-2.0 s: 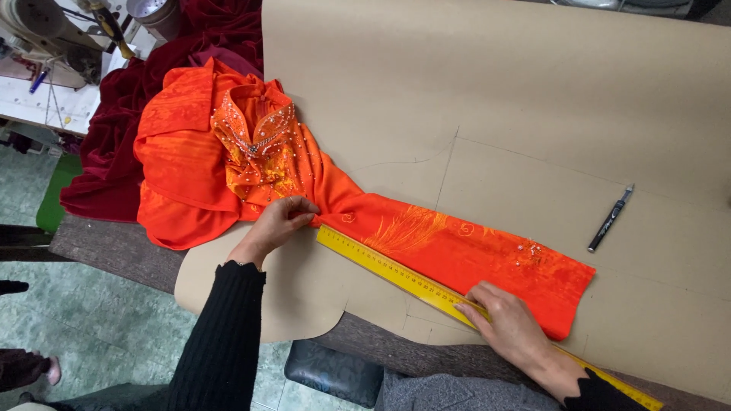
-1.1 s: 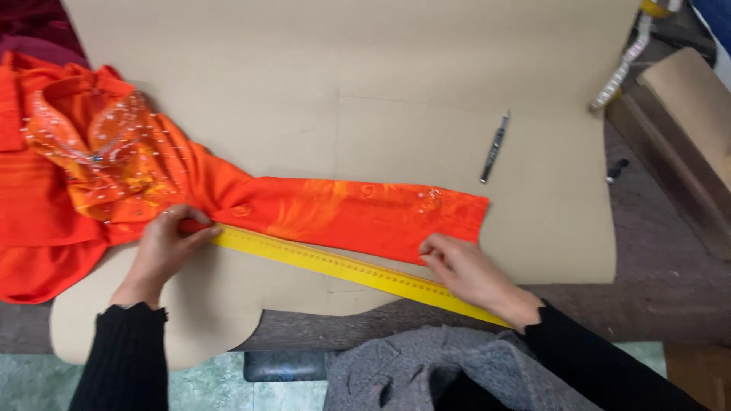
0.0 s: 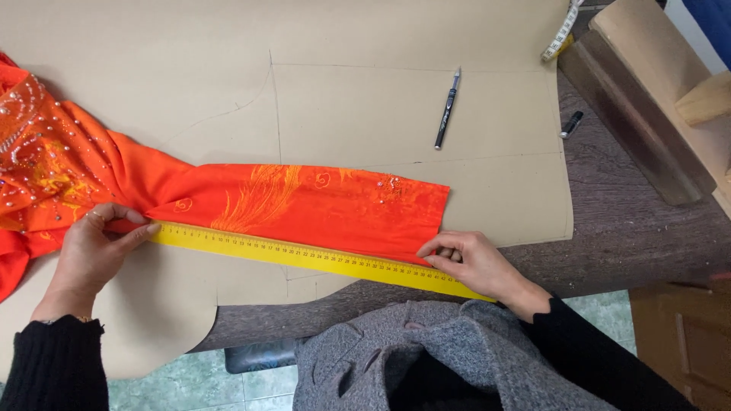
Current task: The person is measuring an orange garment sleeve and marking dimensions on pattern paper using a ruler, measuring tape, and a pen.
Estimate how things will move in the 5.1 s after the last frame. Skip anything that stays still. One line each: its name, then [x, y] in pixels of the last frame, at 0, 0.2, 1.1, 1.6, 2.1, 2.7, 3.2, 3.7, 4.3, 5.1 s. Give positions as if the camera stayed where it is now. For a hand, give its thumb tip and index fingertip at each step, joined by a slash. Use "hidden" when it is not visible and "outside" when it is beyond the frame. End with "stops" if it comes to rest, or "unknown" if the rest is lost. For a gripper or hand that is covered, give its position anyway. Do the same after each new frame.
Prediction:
right hand: [428, 259]/[419, 259] [429, 259]/[420, 260] [429, 259]/[420, 260] [430, 256]/[419, 258] [428, 249]/[418, 247] [421, 250]/[409, 249] [419, 250]/[408, 251] [419, 250]/[408, 251] [418, 248]/[409, 250] [441, 251]/[433, 247]

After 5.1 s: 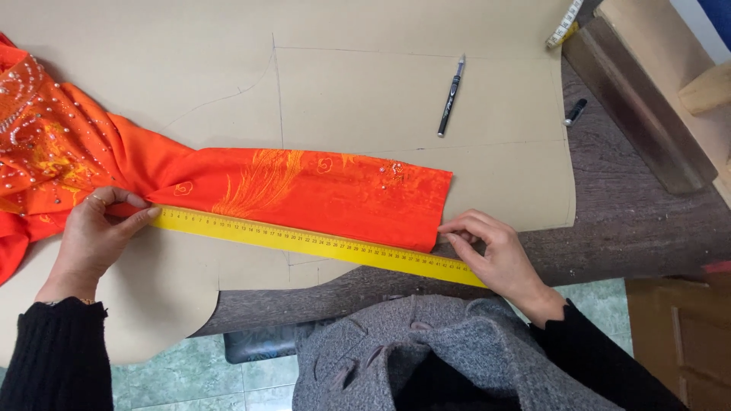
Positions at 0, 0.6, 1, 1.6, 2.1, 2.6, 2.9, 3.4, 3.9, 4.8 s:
left hand: [156, 210]/[141, 212] [154, 209]/[140, 208] [153, 210]/[140, 207] [154, 209]/[137, 202] [154, 210]/[140, 200] [134, 199]/[140, 195] [128, 197]/[138, 191] [128, 196]/[135, 187] [134, 192]/[125, 194] [156, 196]/[135, 194]
right hand: [447, 237]/[438, 233] [439, 271]/[444, 254] [432, 278]/[438, 257] [427, 276]/[436, 258] [428, 282]/[439, 257] [451, 272]/[458, 246] [449, 275]/[459, 246] [443, 273]/[453, 242] [444, 274]/[452, 245] [431, 275]/[438, 254]

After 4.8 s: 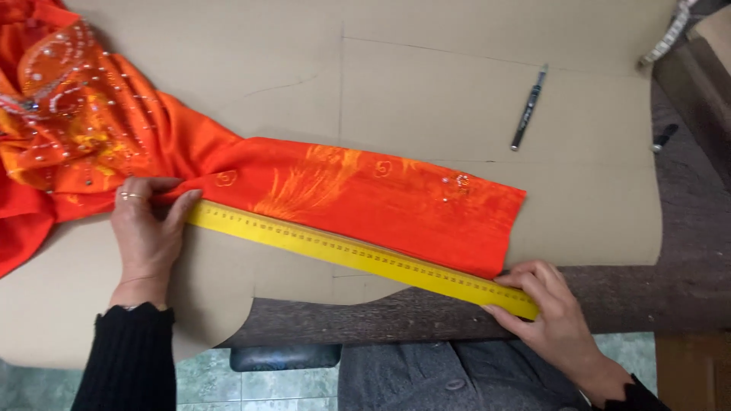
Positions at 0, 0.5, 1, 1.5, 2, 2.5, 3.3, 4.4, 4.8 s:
right hand: [490, 307]/[500, 285] [493, 305]/[510, 272] [515, 286]/[501, 269] [500, 311]/[487, 284] [494, 310]/[477, 281] [487, 306]/[469, 278] [477, 300]/[457, 275] [474, 321]/[443, 273] [469, 319]/[441, 272]

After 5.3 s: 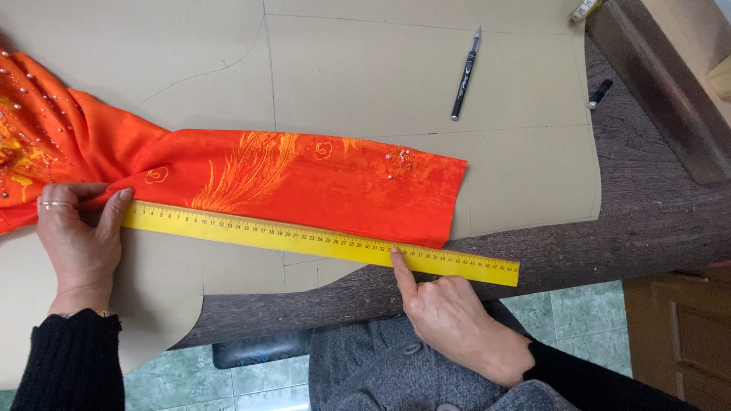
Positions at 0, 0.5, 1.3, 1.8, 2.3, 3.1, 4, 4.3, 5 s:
orange beaded garment: [94, 140] [94, 141] [87, 138] [84, 138] [98, 139] [96, 128] [101, 135] [11, 127] outside
yellow ruler: [322, 243] [323, 244] [322, 242] [323, 242] [313, 240] [311, 240] [336, 238] [386, 210] [491, 242]
left hand: [127, 190]/[99, 192] [127, 190]/[98, 194] [125, 190]/[98, 194] [125, 192]/[100, 193] [129, 190]/[106, 189] [131, 189]/[107, 188] [300, 176]/[293, 171] [84, 84]/[83, 88] [299, 279]/[295, 252]
right hand: [426, 296]/[396, 249] [416, 287]/[398, 248] [424, 266]/[395, 243] [422, 258]/[395, 247] [417, 250]/[396, 244] [427, 274]/[435, 240] [434, 260]/[449, 254] [492, 229]/[500, 229] [570, 229]/[579, 229]

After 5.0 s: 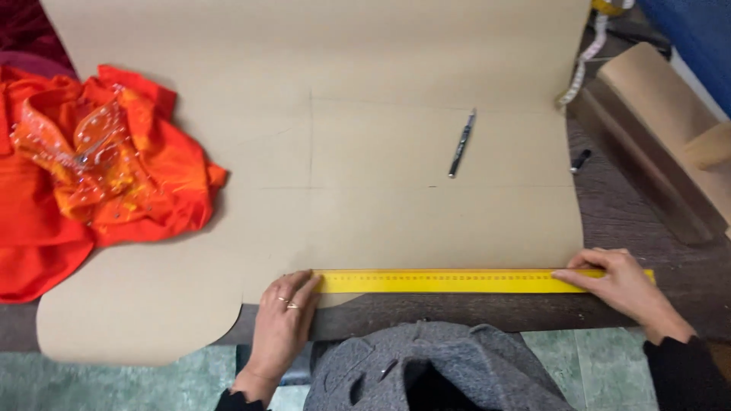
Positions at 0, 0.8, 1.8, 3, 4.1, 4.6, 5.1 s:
yellow ruler: [480, 281] [487, 280] [442, 285] [427, 290] [468, 285] [381, 273] [402, 209]
black pen: [461, 144] [461, 144] [461, 144] [461, 144] [560, 258] [526, 216] [502, 186]
left hand: [317, 296]/[317, 275] [312, 309]/[314, 288] [342, 310]/[319, 285] [354, 337]/[354, 281] [351, 294]/[345, 282] [342, 283]/[336, 267] [273, 200]/[258, 191]
right hand: [559, 277]/[568, 278] [556, 276]/[564, 276] [618, 202]/[617, 206] [496, 138]/[467, 118] [539, 245]/[535, 232] unknown

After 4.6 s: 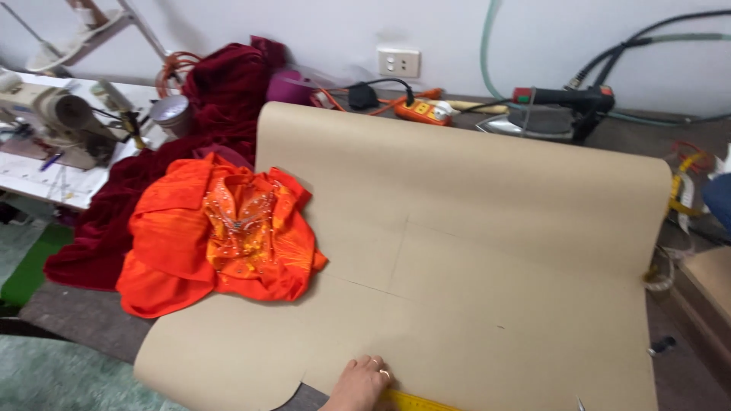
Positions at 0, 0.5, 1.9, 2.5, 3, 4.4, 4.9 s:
orange beaded garment: [223, 237] [223, 237] [263, 268] [272, 271] [252, 258] [309, 295] [312, 286]
yellow ruler: [428, 405] [466, 342] [546, 329] stops
black pen: [602, 394] [575, 351] [477, 261] [480, 277] stops
left hand: [393, 402]/[390, 381] [360, 301]/[351, 289] [309, 257]/[307, 259] [284, 202]/[286, 212] [143, 210]/[139, 228] [242, 233]/[242, 243] [251, 220]/[255, 224]

